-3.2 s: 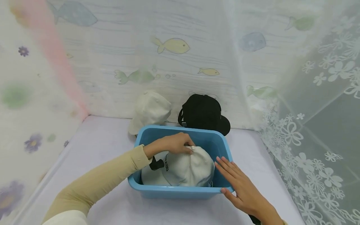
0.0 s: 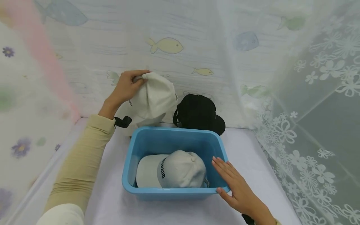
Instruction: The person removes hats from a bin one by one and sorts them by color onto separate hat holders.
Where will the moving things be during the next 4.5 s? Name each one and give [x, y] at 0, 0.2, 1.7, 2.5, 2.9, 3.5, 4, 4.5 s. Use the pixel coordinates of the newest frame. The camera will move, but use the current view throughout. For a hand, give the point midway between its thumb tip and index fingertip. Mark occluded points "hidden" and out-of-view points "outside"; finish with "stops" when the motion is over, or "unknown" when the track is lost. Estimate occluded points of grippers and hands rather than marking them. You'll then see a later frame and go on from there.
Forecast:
white baseball cap with small black lettering: hidden [150, 106] [144, 111] stops

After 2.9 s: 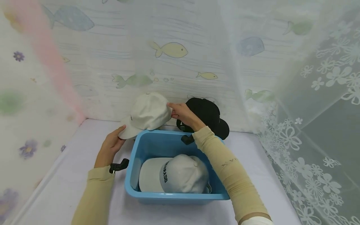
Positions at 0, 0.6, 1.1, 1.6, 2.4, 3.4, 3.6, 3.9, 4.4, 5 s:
left hand: [124, 125] [123, 123] [123, 123] [124, 126] [122, 132] [116, 110] [134, 107] [166, 116] [195, 139] [197, 162]
right hand: [167, 104] [164, 100] [159, 107] [163, 110] [164, 110] [184, 125] [188, 135] [196, 151] [208, 170] [212, 175]

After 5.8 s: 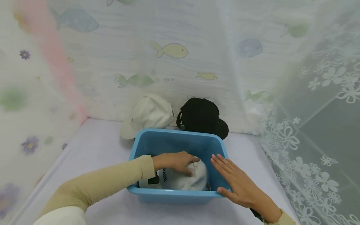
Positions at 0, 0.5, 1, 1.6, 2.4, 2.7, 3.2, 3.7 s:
white baseball cap with bold black lettering: [181, 177] [182, 175] [187, 173] [188, 168] [190, 160] [190, 156] [187, 130] [163, 97]
left hand: [195, 168] [195, 166] [197, 161] [196, 154] [195, 141] [194, 134] [183, 104] [158, 70]

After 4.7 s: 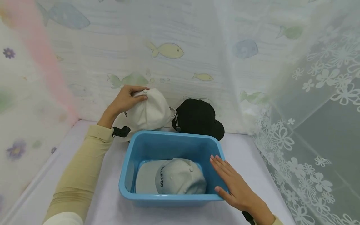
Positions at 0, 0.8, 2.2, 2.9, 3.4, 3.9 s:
left hand: [147, 93] [148, 99] [102, 120] [117, 127] [115, 123] [115, 120]

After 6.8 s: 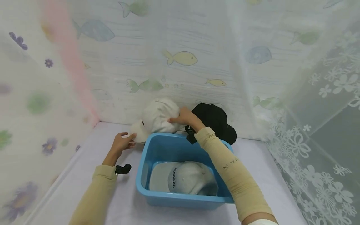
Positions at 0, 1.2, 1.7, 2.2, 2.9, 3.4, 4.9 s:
white baseball cap with bold black lettering: [157, 117] [166, 118] stops
off-white baseball cap with thin black lettering: [187, 179] [187, 179] [187, 179] [187, 179] [187, 179] [189, 182] [197, 175]
left hand: [130, 133] [175, 115] [200, 135] [209, 152] [202, 172] [201, 181] [204, 160]
right hand: [172, 117] [214, 141] [217, 163] [223, 175] stops

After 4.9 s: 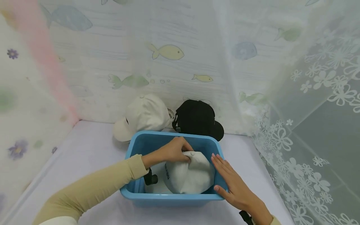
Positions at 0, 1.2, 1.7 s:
off-white baseball cap with thin black lettering: [185, 173] [189, 146] [177, 95]
left hand: [192, 158] [189, 120] [159, 69]

